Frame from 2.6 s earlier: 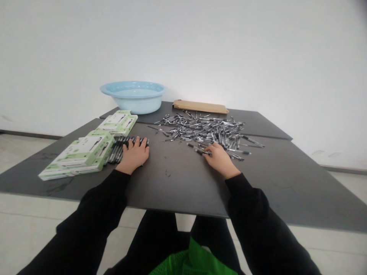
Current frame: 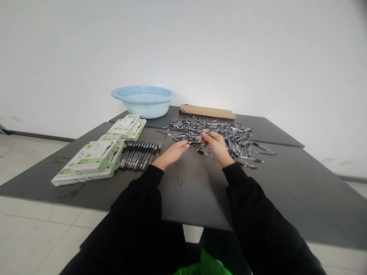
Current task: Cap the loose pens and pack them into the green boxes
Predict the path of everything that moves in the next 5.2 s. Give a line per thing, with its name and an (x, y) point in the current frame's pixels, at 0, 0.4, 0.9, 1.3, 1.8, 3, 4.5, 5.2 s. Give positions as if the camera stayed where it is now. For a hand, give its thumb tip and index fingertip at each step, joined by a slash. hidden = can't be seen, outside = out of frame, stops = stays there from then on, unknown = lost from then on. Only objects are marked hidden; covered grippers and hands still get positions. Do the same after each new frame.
black gel pen with clear barrel: (182, 147) (185, 150) (183, 155) (182, 155) (183, 155) (182, 156) (173, 145) (184, 156)
thin pen refill: (207, 134) (200, 138) (199, 140) (199, 139) (198, 139) (196, 140) hidden hidden
left hand: (191, 146)/(188, 151) (193, 147)/(188, 152) (194, 148)/(190, 154) (192, 147)/(186, 154) (192, 148)/(191, 155) (192, 148)/(191, 155) (182, 136)/(182, 142) (195, 151)/(193, 158)
right hand: (203, 134)/(202, 137) (199, 136)/(198, 140) (199, 137)/(198, 140) (199, 137)/(197, 139) (199, 137)/(197, 140) (192, 143)/(192, 145) (183, 143)/(181, 144) (202, 145)/(201, 143)

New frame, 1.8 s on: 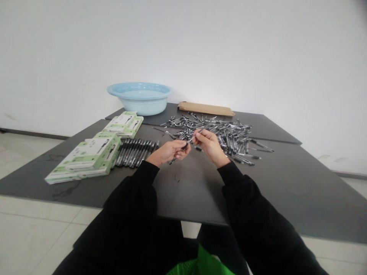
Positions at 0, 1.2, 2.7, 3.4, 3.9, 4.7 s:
black gel pen with clear barrel: (179, 152) (178, 153) (170, 142) (181, 153) (182, 153) (184, 152)
left hand: (188, 145)/(187, 152) (189, 145)/(188, 153) (179, 133)/(179, 139) (192, 148)/(190, 155) (193, 150)/(190, 156) (194, 147)/(191, 152)
right hand: (195, 134)/(194, 137) (189, 139)/(189, 142) (180, 140)/(179, 141) (199, 142)/(199, 141) (196, 146)/(194, 145) (194, 145)/(194, 144)

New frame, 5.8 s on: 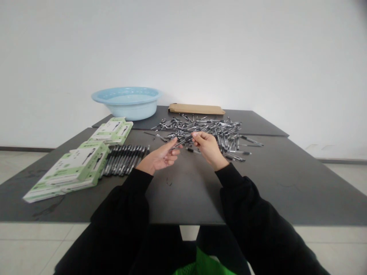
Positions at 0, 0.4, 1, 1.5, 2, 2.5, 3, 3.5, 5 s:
left hand: (179, 139)/(180, 148) (177, 139)/(179, 145) (182, 144)/(183, 151) (183, 142)/(184, 152) (186, 149)/(182, 151) (187, 147)/(185, 153) (185, 143)/(185, 150) (184, 142)/(184, 152) (186, 145)/(183, 150)

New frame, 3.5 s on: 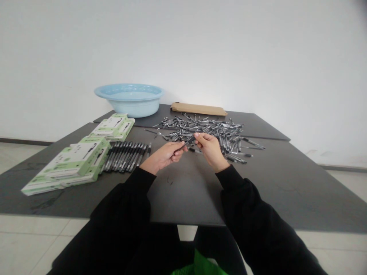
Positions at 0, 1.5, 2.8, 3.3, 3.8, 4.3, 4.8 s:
left hand: (187, 141)/(186, 151) (189, 144)/(186, 149) (188, 144)/(186, 147) (189, 145)/(189, 151) (189, 148)/(187, 151) (188, 150)/(185, 152) (189, 142)/(190, 154)

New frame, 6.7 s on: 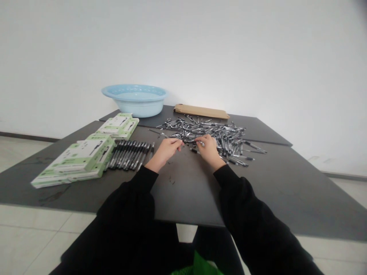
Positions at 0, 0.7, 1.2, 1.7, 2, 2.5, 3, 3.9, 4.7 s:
black gel pen with clear barrel: (175, 150) (178, 148) (180, 149) (180, 150) (181, 149) (183, 146) (156, 142) hidden hidden
capped black gel pen: (153, 153) (153, 153) (153, 153) (153, 153) (153, 153) (153, 153) (153, 153) (153, 153) (146, 157)
left hand: (182, 141)/(183, 147) (184, 147)/(182, 153) (183, 149)/(183, 152) (184, 149)/(183, 153) (185, 150)/(184, 153) (185, 148)/(180, 155) (165, 141)/(164, 146) (132, 147)/(126, 145) (142, 150)/(138, 144)
right hand: (198, 142)/(194, 141) (195, 145)/(194, 146) (199, 144)/(196, 144) (199, 145)/(196, 144) (197, 144)/(195, 144) (198, 142)/(197, 143) (196, 141)/(193, 141) (188, 154)/(184, 157) (146, 166)/(147, 153)

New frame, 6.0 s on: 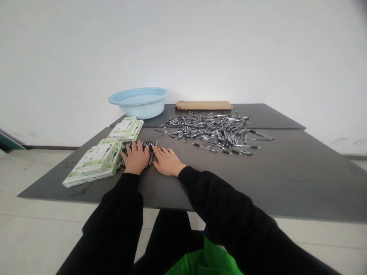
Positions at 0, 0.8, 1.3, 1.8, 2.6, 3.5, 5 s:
clear pen barrel with black grip: hidden hidden (185, 132) (186, 135) (185, 132) (200, 142) (199, 139)
loose black gel pen: hidden (262, 135) (262, 135) (262, 135) (262, 135) (262, 135) (254, 132)
left hand: (147, 148)/(140, 143) (192, 138)/(195, 134) (184, 133)/(188, 134) (190, 132)/(193, 136) (189, 130)/(191, 136) (202, 141)/(202, 149) (206, 142)/(204, 145)
right hand: (152, 162)/(153, 148) (203, 146)/(205, 146) (205, 135)/(204, 136) (196, 147)/(196, 141) (202, 145)/(203, 146) (202, 144)/(203, 144) (258, 133)/(257, 134)

